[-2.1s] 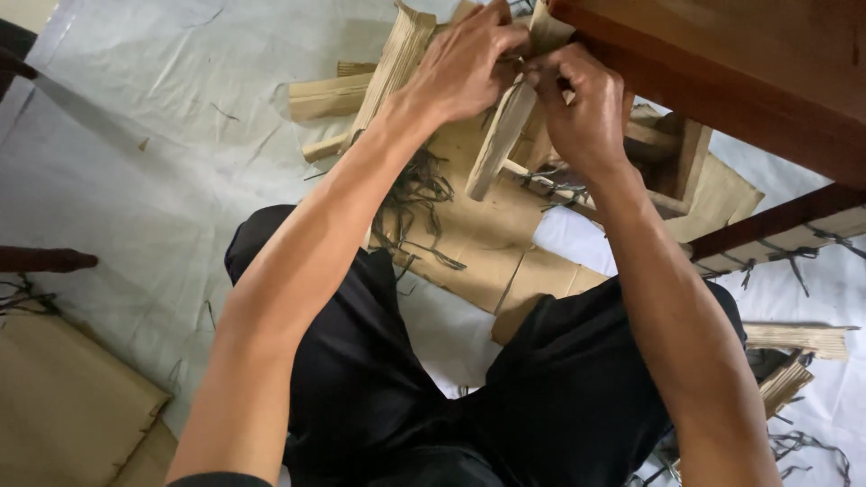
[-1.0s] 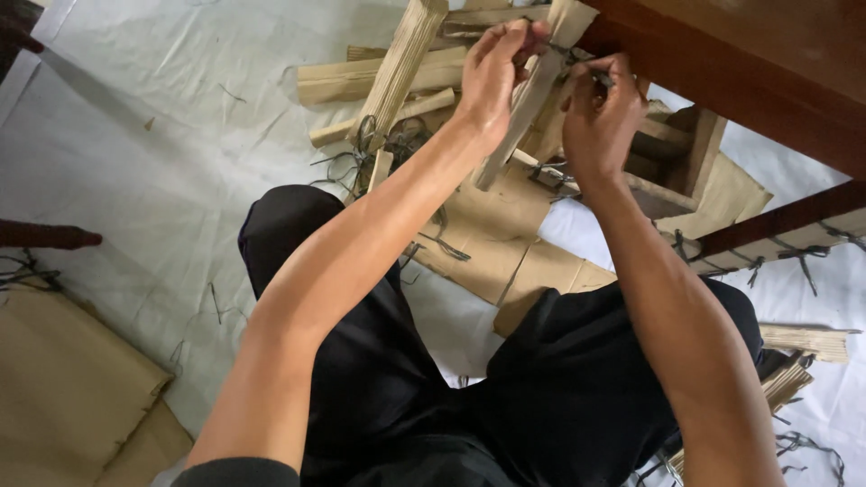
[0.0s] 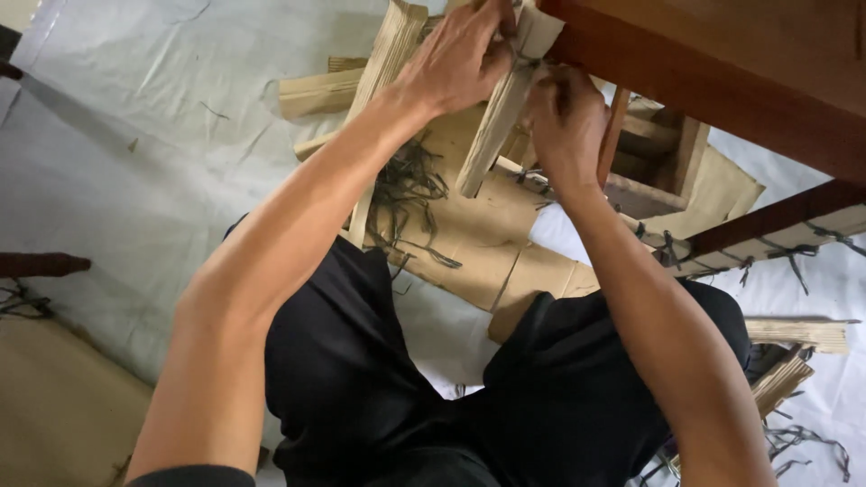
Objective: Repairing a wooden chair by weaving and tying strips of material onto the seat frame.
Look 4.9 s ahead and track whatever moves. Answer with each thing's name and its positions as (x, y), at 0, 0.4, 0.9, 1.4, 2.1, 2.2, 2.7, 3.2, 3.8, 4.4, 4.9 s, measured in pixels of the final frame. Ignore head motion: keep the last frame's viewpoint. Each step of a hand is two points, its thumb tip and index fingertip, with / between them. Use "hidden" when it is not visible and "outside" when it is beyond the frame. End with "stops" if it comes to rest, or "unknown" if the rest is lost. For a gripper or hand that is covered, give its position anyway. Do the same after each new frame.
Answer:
dark tying strip: (536, 61) (532, 60) (530, 60) (524, 65) (525, 65) (527, 64) (526, 66) (523, 63) (516, 56) stops
left hand: (504, 46)/(507, 23) (489, 39)/(493, 37) (501, 50)/(504, 45) (512, 55)/(507, 54) (514, 62)/(512, 59) (517, 62)/(512, 59) (514, 61)/(511, 58) (515, 59)/(511, 58) (513, 64)/(514, 61) (506, 58)/(511, 64) (503, 56)/(502, 55)
right hand: (546, 81)/(533, 85) (557, 76)/(561, 73) (546, 71)/(545, 84) (514, 91)/(506, 102) (553, 80)/(600, 58) (521, 80)/(558, 49) (533, 79)/(544, 59) (550, 96)/(537, 78) (526, 63)/(532, 63) (518, 87)/(515, 57) (538, 87)/(537, 92)

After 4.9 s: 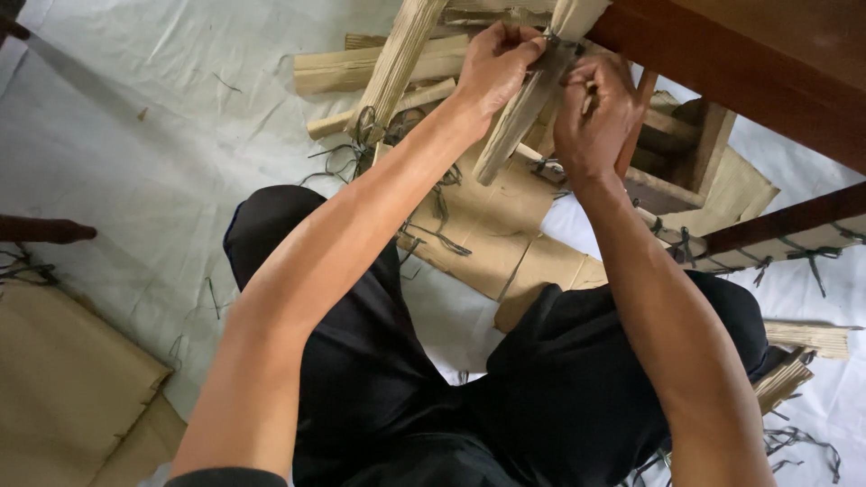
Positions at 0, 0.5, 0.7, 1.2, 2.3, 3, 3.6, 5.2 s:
left hand: (539, 42)/(537, 40) (538, 35)/(541, 27) (524, 28)/(532, 15) (532, 34)/(536, 23) (550, 25)/(547, 54) (548, 35)/(531, 70) (541, 39)/(525, 44) (503, 40)/(507, 29)
right hand: (577, 75)/(575, 81) (552, 63)/(548, 64) (566, 69)/(562, 65) (575, 55)/(568, 69) (527, 75)/(526, 81) (520, 76)/(520, 79) (545, 64)/(533, 68) (580, 85)/(559, 90)

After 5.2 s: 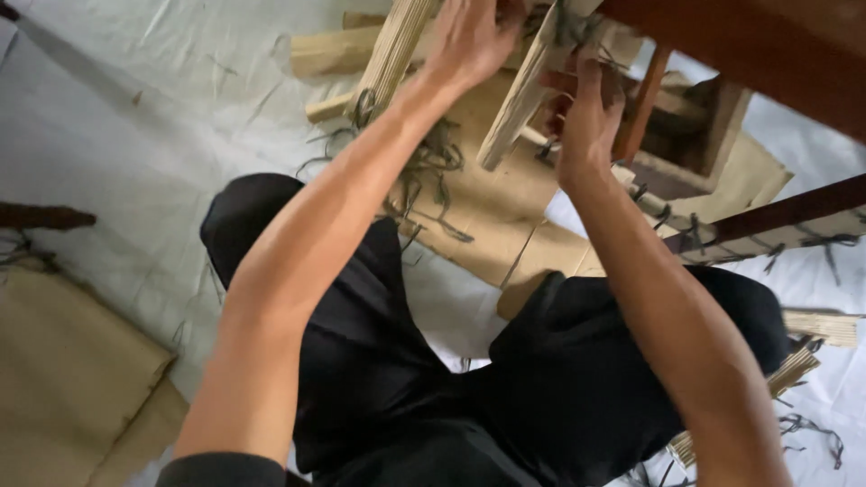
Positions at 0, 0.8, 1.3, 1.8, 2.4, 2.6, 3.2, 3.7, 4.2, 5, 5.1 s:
dark tying strip: hidden (517, 256) (519, 240) (503, 256) (544, 213) (571, 205) (598, 35) (601, 62) (531, 26) (554, 25) (556, 26)
left hand: (512, 12)/(515, 0) (431, 252)/(428, 235) (460, 236)/(453, 226) (436, 261)/(431, 254) (528, 109)/(527, 106) (468, 38)/(464, 34) (540, 32)/(555, 12) (491, 23)/(498, 33) (485, 40)/(491, 29) (531, 45)/(533, 45) (535, 44)/(534, 47)
right hand: (593, 59)/(570, 66) (515, 228)/(518, 225) (509, 233)/(512, 233) (494, 254)/(498, 253) (564, 180)/(544, 184) (608, 136)/(592, 141) (588, 30)/(581, 37) (629, 104)/(620, 90) (556, 55)/(554, 40) (552, 38)/(556, 22) (549, 31)/(554, 13)

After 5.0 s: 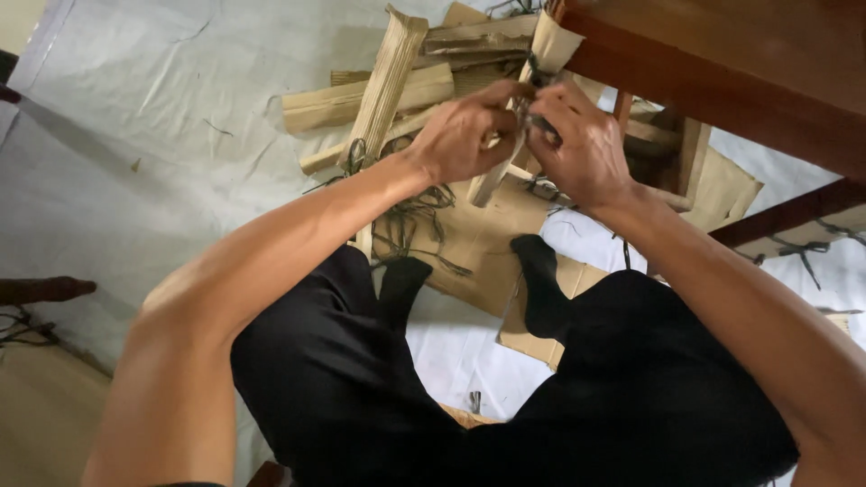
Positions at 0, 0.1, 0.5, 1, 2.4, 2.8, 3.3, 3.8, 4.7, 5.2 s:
dark tying strip: (533, 119) (535, 121) (524, 111) (510, 104) (518, 111) (523, 110) (531, 105) (530, 102) (523, 93) (506, 93)
left hand: (512, 138)/(515, 136) (517, 136)/(515, 138) (509, 113)/(509, 126) (483, 122)/(475, 121) (510, 106)/(522, 106) (522, 84)/(515, 110) (495, 73)/(492, 77) (488, 58)/(492, 62) (521, 92)/(515, 82) (484, 98)/(497, 101)
right hand: (532, 130)/(534, 118) (529, 126)/(532, 112) (544, 108)/(540, 94) (528, 117)/(532, 108) (527, 122)/(526, 122) (542, 113)/(542, 102) (540, 135)/(541, 126) (557, 123)/(558, 119) (519, 103)/(522, 99) (520, 90)/(522, 100)

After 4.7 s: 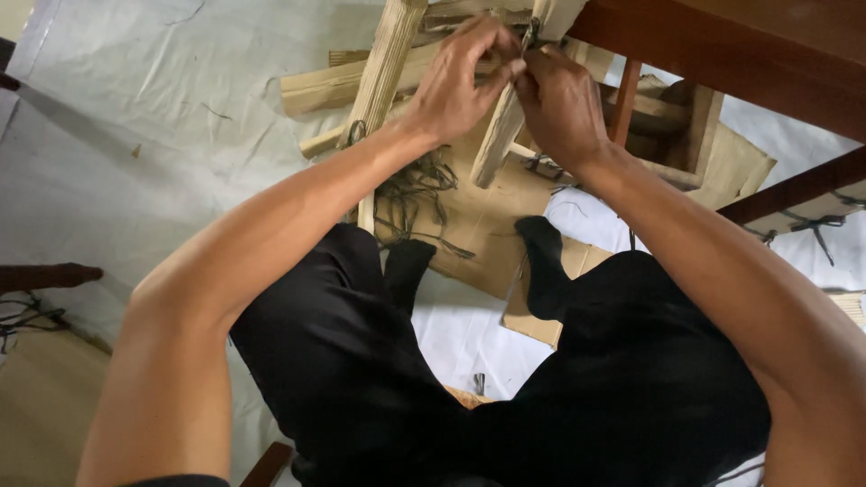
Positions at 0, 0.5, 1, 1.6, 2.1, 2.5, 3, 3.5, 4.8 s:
dark tying strip: (521, 62) (504, 64) (507, 86) (511, 79) (518, 88) (525, 79) (526, 80) (525, 79) (528, 89)
left hand: (519, 61)/(512, 51) (482, 70)/(496, 74) (491, 58)/(507, 52) (513, 66)/(520, 55) (516, 66)/(514, 55) (523, 55)/(516, 66) (525, 57)/(512, 80) (523, 63)/(522, 76) (410, 211)/(405, 211)
right hand: (518, 74)/(521, 69) (518, 59)/(521, 70) (519, 73)/(526, 74) (525, 88)/(525, 74) (544, 65)/(538, 62) (536, 61)/(541, 66) (538, 69)/(543, 71) (534, 69)/(539, 74) (541, 198)/(553, 190)

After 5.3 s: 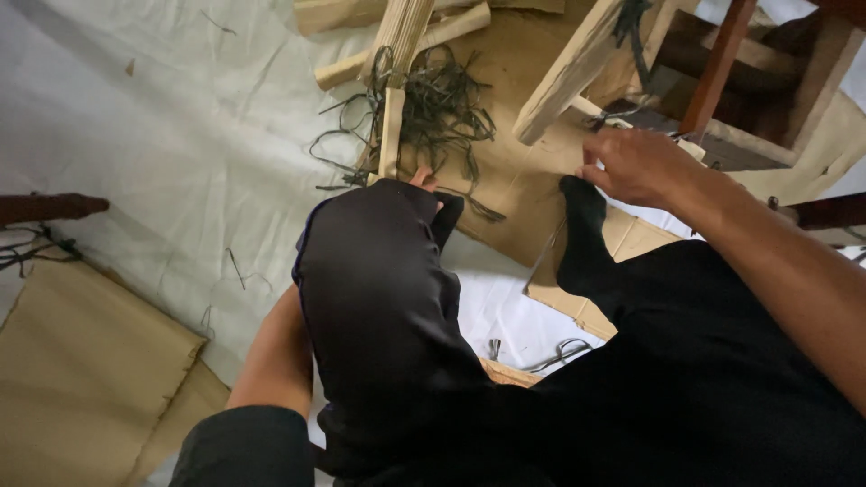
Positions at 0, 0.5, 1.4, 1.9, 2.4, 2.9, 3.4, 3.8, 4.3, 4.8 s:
dark tying strip: hidden hidden (485, 126) (513, 142) (575, 133) (589, 78) (634, 31) (628, 33) (556, 32) (555, 67)
left hand: (425, 190)/(423, 188) (413, 183)/(412, 180) (484, 98)/(471, 99) (510, 112)/(504, 109) (550, 149)/(553, 115) (479, 77)/(469, 76) outside (552, 10)/(551, 18) (523, 41)/(538, 51) (517, 63)/(528, 76)
right hand: (582, 175)/(598, 168) (603, 172)/(622, 162) (619, 158)/(617, 145) (546, 161)/(533, 138) (559, 142)/(547, 161) (679, 83)/(662, 96) (635, 19)/(626, 4) (639, 40)/(632, 44) (617, 138)/(599, 120) (583, 96)/(593, 84)

